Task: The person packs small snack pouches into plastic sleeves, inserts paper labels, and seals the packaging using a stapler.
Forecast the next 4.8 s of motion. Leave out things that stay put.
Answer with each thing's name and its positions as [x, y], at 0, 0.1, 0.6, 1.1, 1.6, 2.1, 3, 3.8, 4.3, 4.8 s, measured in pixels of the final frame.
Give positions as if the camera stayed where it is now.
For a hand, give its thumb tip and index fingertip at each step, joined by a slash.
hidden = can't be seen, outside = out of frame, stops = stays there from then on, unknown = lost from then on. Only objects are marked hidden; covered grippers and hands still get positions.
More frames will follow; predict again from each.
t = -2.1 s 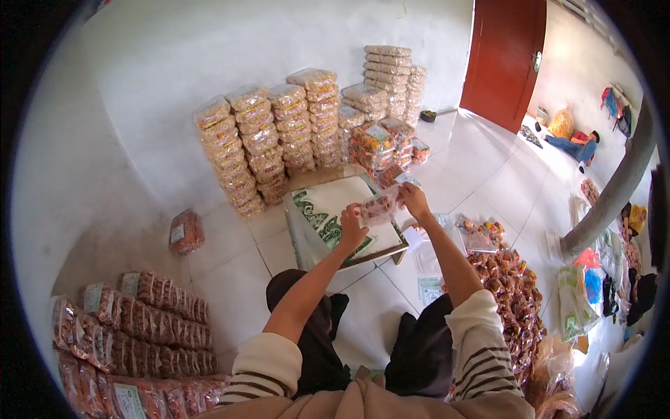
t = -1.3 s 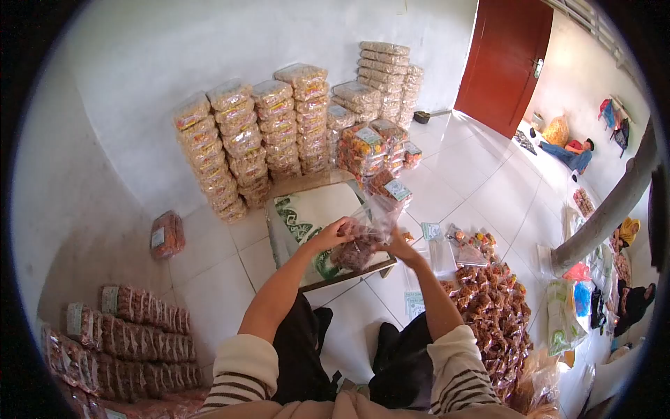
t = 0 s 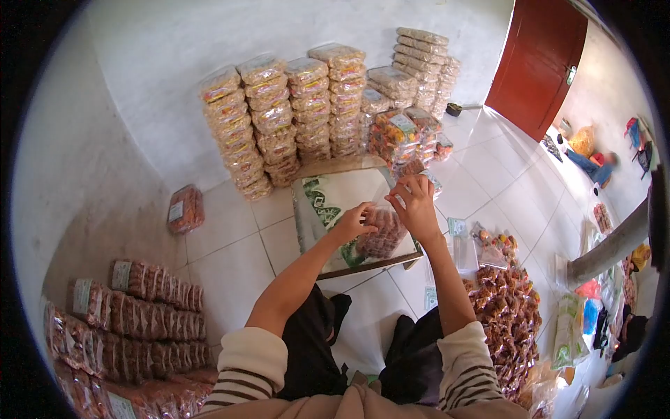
left hand: [380, 229]/[376, 205] [379, 230]/[375, 208] [376, 226]/[372, 198] [374, 224]/[368, 194] [380, 225]/[381, 208] [384, 225]/[379, 207] [391, 220]/[384, 207] [398, 198]/[390, 191] [374, 190]/[369, 190] [386, 211]/[377, 198]
right hand: [389, 199]/[394, 194] [394, 201]/[397, 195] [405, 232]/[415, 209] [415, 225]/[438, 199] [395, 232]/[418, 211] [394, 231]/[411, 216] [399, 223]/[408, 216] [395, 208]/[397, 208] [397, 198]/[398, 198] [402, 194]/[399, 196]

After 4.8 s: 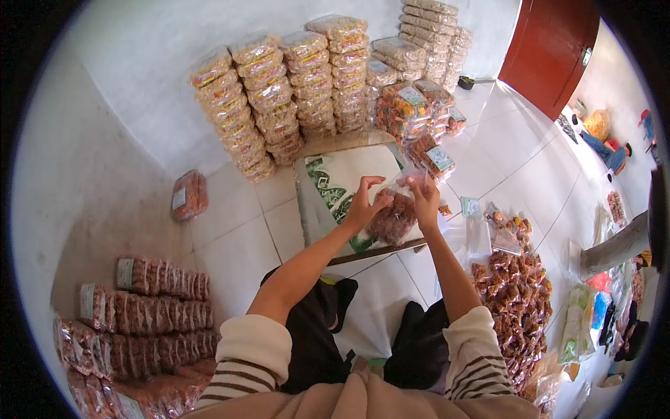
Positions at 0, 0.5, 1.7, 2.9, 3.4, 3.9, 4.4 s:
left hand: [392, 197]/[382, 182] [396, 196]/[390, 179] [413, 184]/[402, 189] [395, 187]/[387, 180] [399, 195]/[396, 187] [408, 176]/[405, 170] [410, 174]/[401, 176]
right hand: [410, 178]/[407, 179] [415, 176]/[413, 178] [424, 187]/[422, 198] [411, 161]/[410, 165] [409, 167]/[409, 171] [416, 171]/[419, 171] [420, 176]/[418, 188]

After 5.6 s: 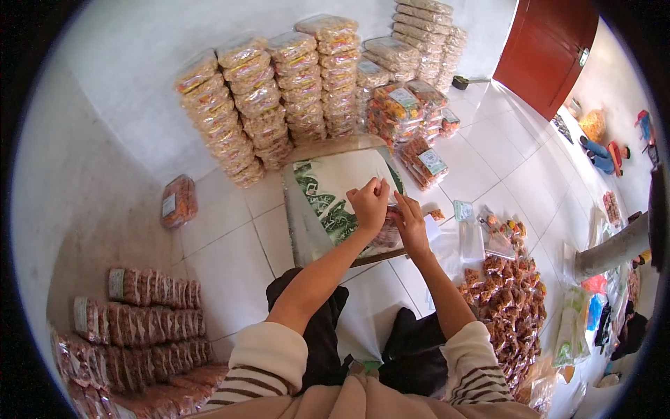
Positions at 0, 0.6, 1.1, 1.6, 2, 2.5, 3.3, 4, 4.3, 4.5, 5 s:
clear plastic sleeve of brown snack pouches: [387, 228] [390, 231] [378, 226] [378, 223] [377, 220] [376, 220] [376, 222] stops
left hand: [385, 180]/[379, 195] [391, 181]/[381, 197] [389, 205]/[385, 193] [384, 196]/[378, 192] [385, 196]/[381, 191] [380, 186]/[378, 189] [378, 199]/[375, 177] [375, 195]/[374, 190] stops
right hand: [393, 213]/[396, 192] [389, 211]/[392, 206] [392, 206]/[392, 201] [398, 207]/[401, 203] [396, 203]/[397, 199] [391, 200]/[394, 195] [389, 196]/[389, 193] [384, 189]/[386, 185] [382, 189]/[385, 188] [388, 201]/[391, 194] [388, 207]/[388, 202]

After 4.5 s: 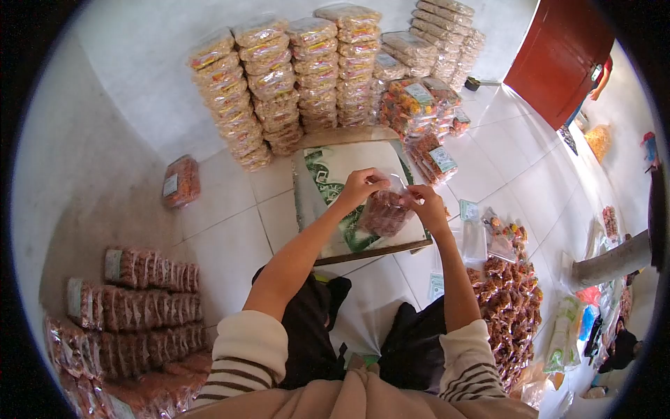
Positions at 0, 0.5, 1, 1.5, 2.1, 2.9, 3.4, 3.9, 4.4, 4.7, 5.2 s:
clear plastic sleeve of brown snack pouches: [385, 212] [385, 213] [397, 212] [401, 216] [394, 221] [395, 203] [389, 204] stops
left hand: [389, 183]/[386, 183] [389, 183]/[386, 183] [404, 220]/[396, 192] [402, 204]/[393, 176] [404, 199]/[396, 168] [398, 180]/[389, 160] [395, 185]/[389, 177] [389, 176]/[383, 175] stops
right hand: [405, 194]/[408, 187] [404, 200]/[404, 195] [409, 196]/[407, 188] [409, 199]/[405, 190] [408, 193]/[413, 186] [403, 189]/[409, 172] [408, 182]/[410, 184] [409, 181]/[410, 184] [405, 180]/[411, 173] [405, 178]/[406, 170] [401, 185]/[399, 171]

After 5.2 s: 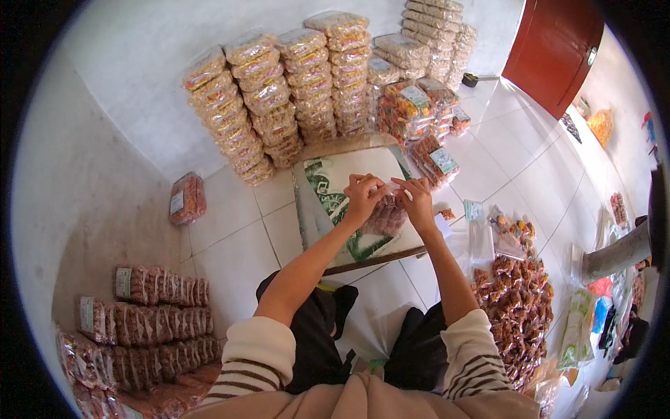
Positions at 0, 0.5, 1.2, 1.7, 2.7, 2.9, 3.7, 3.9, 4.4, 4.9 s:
left hand: [389, 187]/[381, 188] [391, 190]/[385, 190] [390, 190]/[384, 191] [390, 194]/[384, 194] [388, 194]/[380, 194] [387, 194]/[380, 194] [382, 216]/[383, 197] [381, 215]/[383, 199] [387, 204]/[384, 201] [391, 192]/[385, 191]
right hand: [397, 193]/[395, 179] [394, 186]/[398, 184] [395, 200]/[394, 184] [394, 199]/[396, 192] [395, 199]/[398, 189] [392, 207]/[394, 192] [396, 206]/[395, 199] [394, 205]/[394, 199] [397, 205]/[398, 202] [401, 194]/[404, 193]

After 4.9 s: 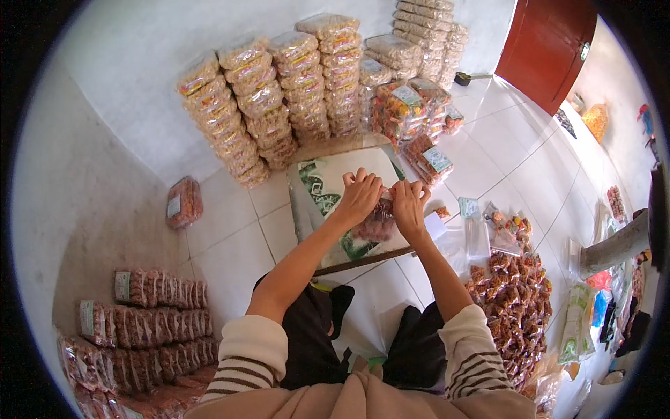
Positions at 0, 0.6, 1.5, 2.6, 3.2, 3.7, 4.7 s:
clear plastic sleeve of brown snack pouches: [377, 219] [379, 223] [380, 222] [382, 221] [380, 221] [378, 234] [351, 222]
left hand: [383, 191]/[377, 190] [384, 202]/[374, 204] [380, 215]/[383, 205] [376, 212]/[379, 203] [375, 208]/[377, 202] [377, 228]/[376, 221] [346, 251]/[346, 249]
right hand: [392, 192]/[396, 191] [394, 219]/[392, 210] [401, 217]/[396, 204] [392, 212]/[392, 207] [391, 211]/[389, 204] [388, 230]/[392, 226] [359, 276]/[365, 268]

